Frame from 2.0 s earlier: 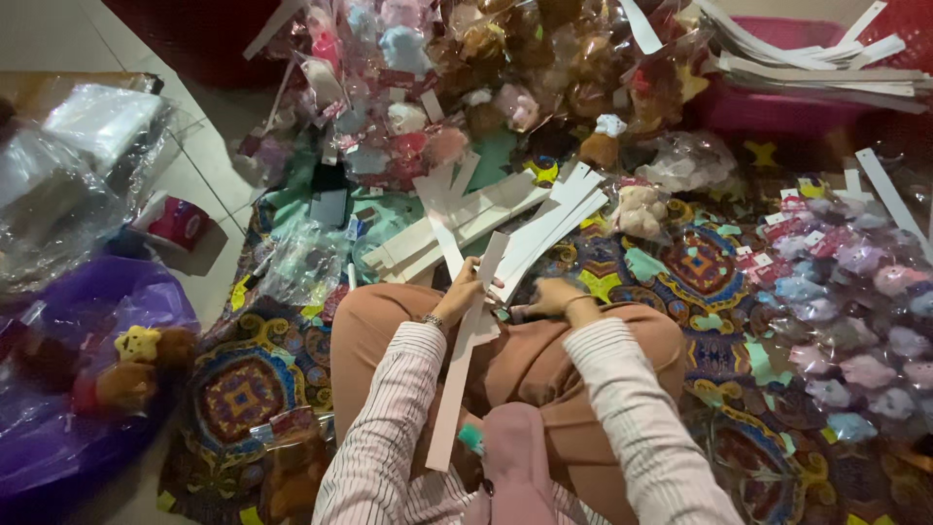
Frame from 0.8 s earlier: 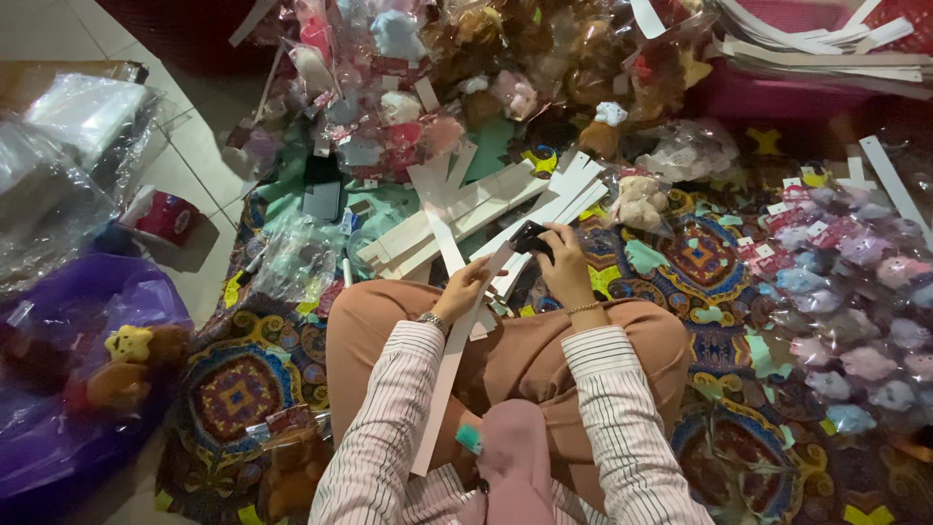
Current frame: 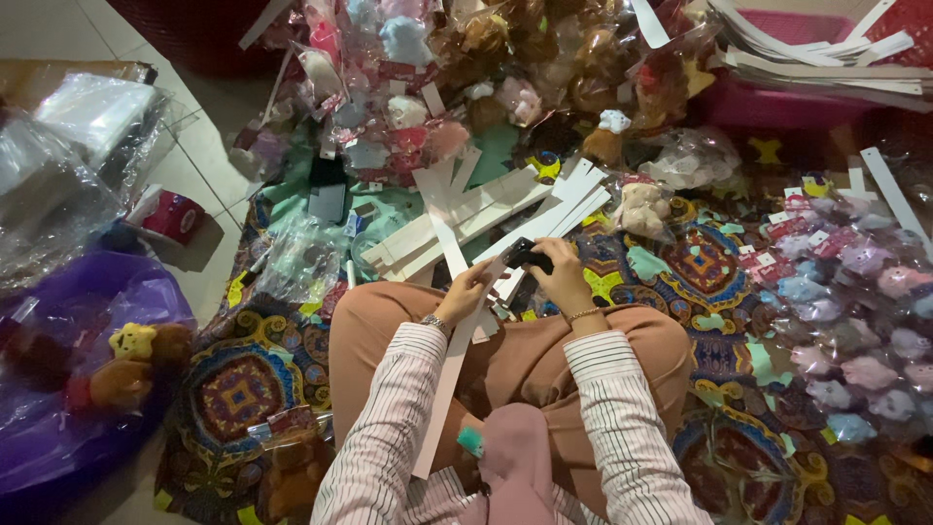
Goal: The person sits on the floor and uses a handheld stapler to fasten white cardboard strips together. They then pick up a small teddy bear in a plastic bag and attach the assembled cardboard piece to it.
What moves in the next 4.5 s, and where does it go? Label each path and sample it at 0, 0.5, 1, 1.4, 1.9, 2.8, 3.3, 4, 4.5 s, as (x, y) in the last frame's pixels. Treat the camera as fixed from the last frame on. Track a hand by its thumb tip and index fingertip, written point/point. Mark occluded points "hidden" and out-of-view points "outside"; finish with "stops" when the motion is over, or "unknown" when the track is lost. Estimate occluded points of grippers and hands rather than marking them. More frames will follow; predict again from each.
small black stapler: (525, 255) (529, 260) (528, 256) (533, 258) (526, 294) hidden hidden hidden hidden
white cardboard strip: (455, 357) (451, 361) (450, 364) (453, 363) (459, 349) (561, 232) (567, 222) (567, 222) hidden
bunch of white cardboard strips: (450, 254) (450, 254) (450, 254) (450, 254) (450, 254) (453, 256) (478, 253) (492, 252) (493, 254)
left hand: (492, 276)/(499, 256) (491, 279)/(502, 255) (494, 279)/(504, 259) (494, 279)/(503, 261) (464, 270)/(462, 249) (464, 262)/(437, 261) (492, 279)/(486, 264) stops
right hand: (532, 270)/(532, 254) (523, 275)/(537, 256) (534, 266)/(537, 248) (540, 266)/(546, 252) (518, 292)/(526, 286) (550, 241)/(554, 251) (501, 261)/(507, 255) (489, 263)/(500, 261) (491, 257)/(502, 259)

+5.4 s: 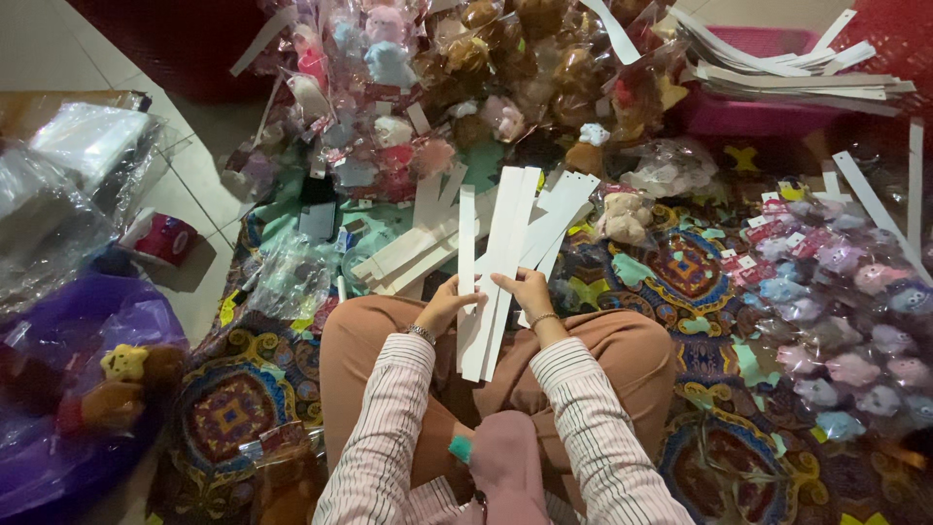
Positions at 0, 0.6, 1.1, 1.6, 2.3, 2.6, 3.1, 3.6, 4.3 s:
bunch of white cardboard strips: (490, 271) (492, 282) (450, 275) stops
white cardboard strip: hidden hidden (517, 279) (525, 292) (535, 252) (523, 277) (500, 301) (485, 319) (445, 384)
left hand: (486, 298)/(478, 278) (485, 303)/(479, 284) (464, 281)/(460, 269) (458, 279)/(432, 259) (514, 332)/(520, 307) (505, 339)/(503, 311) (478, 364)/(475, 340) (459, 395)/(459, 354) (438, 416)/(450, 399)
right hand: (486, 274)/(498, 276) (487, 279)/(501, 273) (513, 260)/(520, 255) (515, 264)/(521, 267) (527, 257)/(524, 248) (530, 257)/(509, 269) (515, 265)/(506, 262) (518, 264)/(533, 246) (481, 286)/(475, 280)

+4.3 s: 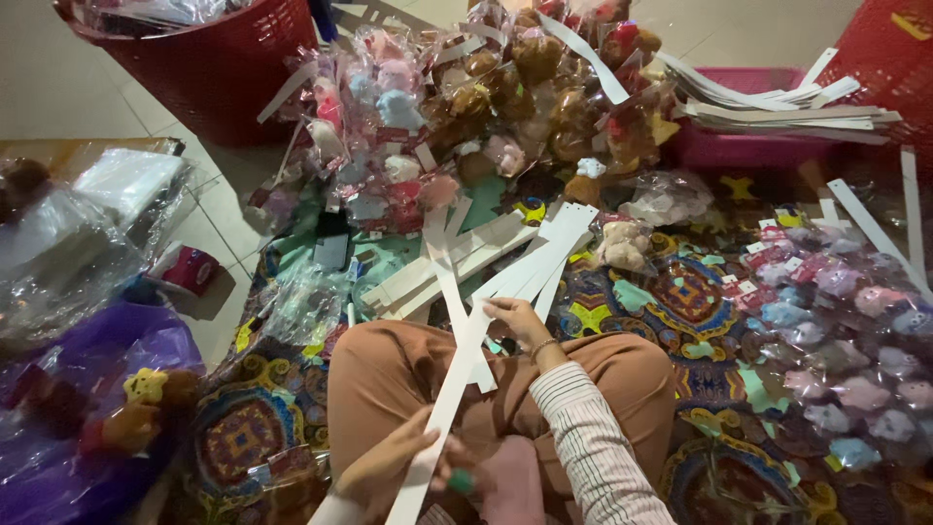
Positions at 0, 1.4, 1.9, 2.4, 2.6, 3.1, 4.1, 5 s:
small black stapler: hidden hidden (509, 300) (492, 306) (485, 309) (494, 311) (488, 315) (521, 345)
white cardboard strip: (449, 401) (428, 422) (424, 429) (426, 429) (425, 429) (425, 424) (430, 430) (436, 407)
left hand: (442, 428)/(454, 414) (466, 322)/(471, 299) (466, 324)/(471, 297) (466, 330)/(470, 295) (465, 324)/(468, 290) (470, 327)/(478, 297) (470, 328)/(472, 303) (447, 314)/(439, 297)
right hand: (484, 308)/(479, 303) (534, 339)/(534, 342) (517, 312)/(514, 288) (494, 319)/(491, 301) (492, 322)/(486, 307) (494, 324)/(502, 285) (496, 322)/(497, 307) (437, 399)/(444, 395)

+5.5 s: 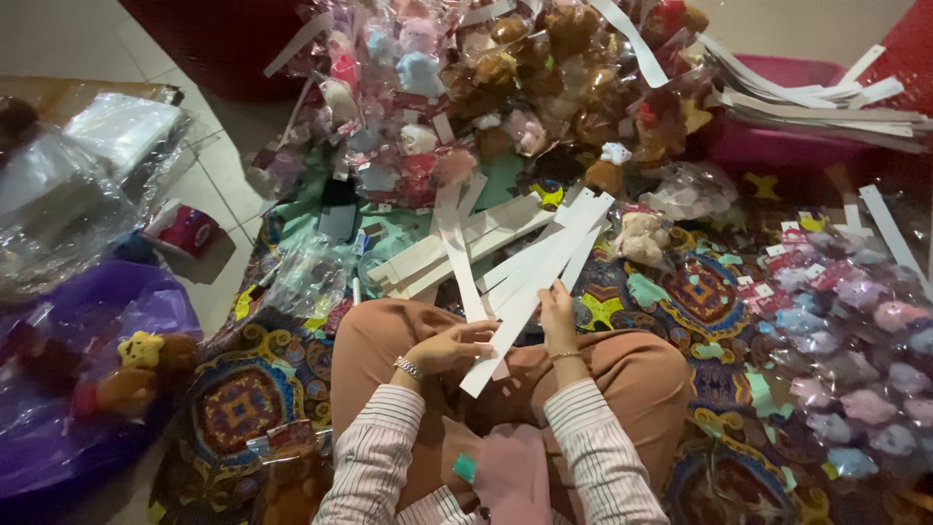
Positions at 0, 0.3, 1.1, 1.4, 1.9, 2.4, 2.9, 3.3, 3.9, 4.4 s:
bunch of white cardboard strips: (465, 283) (468, 287) (483, 299) (482, 291) (480, 283) (490, 290) (466, 306) (465, 287) stops
white cardboard strip: (525, 303) (547, 261) hidden hidden hidden hidden hidden hidden hidden hidden
white cardboard strip: hidden hidden hidden hidden hidden hidden (530, 301) (514, 292) (500, 364) (482, 391)
left hand: (491, 349)/(501, 324) (490, 329)/(493, 303) (487, 316)/(482, 299) (487, 312)/(487, 303) (486, 309)/(478, 301) (498, 319)/(481, 315) (473, 306)/(472, 296) (472, 300)/(463, 292) (463, 296)/(455, 285) (508, 359)/(537, 357)
right hand: (540, 292)/(545, 276) (489, 316)/(497, 306) (478, 314)/(487, 305) (487, 311)/(497, 302) (490, 308)/(499, 299) (498, 299)/(500, 295) (530, 289)/(516, 290) (508, 303)/(509, 290) (466, 339)/(464, 317) (544, 295)/(544, 271)

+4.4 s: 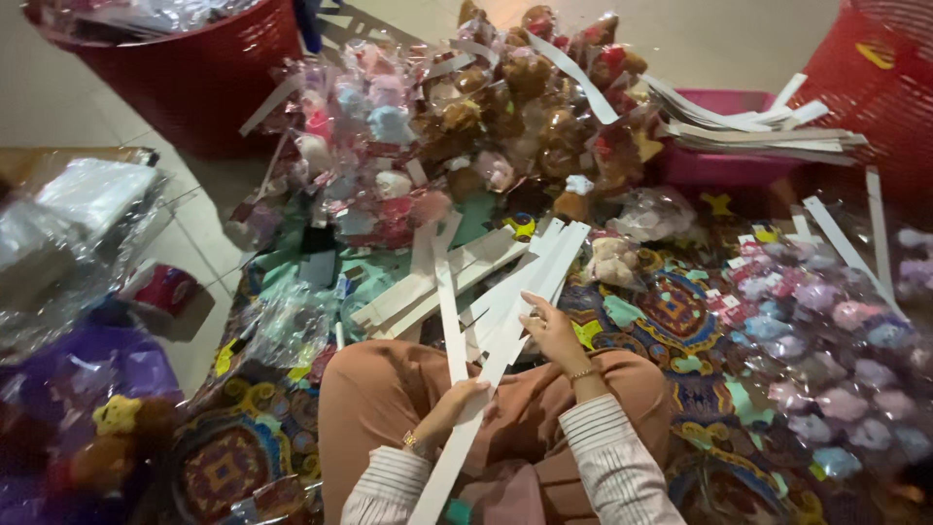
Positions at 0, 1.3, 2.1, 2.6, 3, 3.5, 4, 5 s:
small black stapler: hidden hidden hidden hidden (516, 323) (493, 314) (497, 325) (495, 332)
white cardboard strip: (469, 416) (439, 410) (440, 415) (433, 419) (433, 430) (435, 439) (432, 443) (428, 454)
left hand: (491, 381)/(519, 377) (464, 332)/(451, 307) (470, 339)/(475, 320) (459, 333)/(462, 312) (464, 335)/(464, 311) (467, 340)/(477, 310) (462, 349)/(481, 314) (476, 341)/(485, 325)
right hand: (521, 316)/(519, 294) (505, 360)/(508, 350) (499, 359)/(498, 354) (515, 366)/(519, 357) (509, 333)/(522, 325) (500, 326)/(501, 318) (500, 339)/(498, 320) (505, 332)/(501, 313)

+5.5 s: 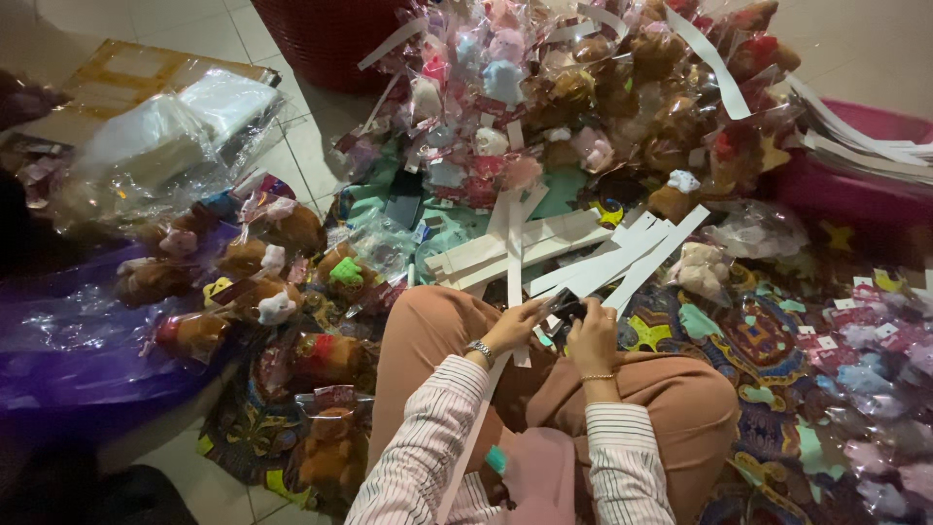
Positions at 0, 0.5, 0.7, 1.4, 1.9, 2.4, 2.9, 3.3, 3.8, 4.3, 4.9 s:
small black stapler: (566, 308) (558, 338) (563, 340) (563, 340) (563, 340) (566, 332) (611, 279) (605, 280) (598, 288) (595, 292) (596, 304)
white cardboard strip: (478, 411) (493, 400) (493, 399) (568, 316) (611, 274) hidden hidden hidden hidden hidden hidden
white cardboard strip: hidden hidden hidden hidden (528, 297) (508, 362) (500, 377) (509, 377) (508, 378) (505, 382) (500, 386)
left hand: (547, 317)/(558, 299) (525, 299)/(529, 285) (524, 304)/(520, 288) (516, 284)/(495, 280) (555, 309)/(521, 266) (546, 311)/(548, 291) (556, 330)/(554, 293) (559, 320)/(568, 287) (553, 325)/(571, 289) stops
right hand: (575, 321)/(581, 305) (573, 350)/(572, 335) (567, 342)/(578, 323) (549, 321)/(552, 318) (573, 333)/(574, 332) (579, 342)/(582, 330) (612, 287)/(620, 287) (609, 297)/(614, 290) (602, 304)/(606, 297) (597, 304)/(604, 299) (601, 317)/(608, 295)

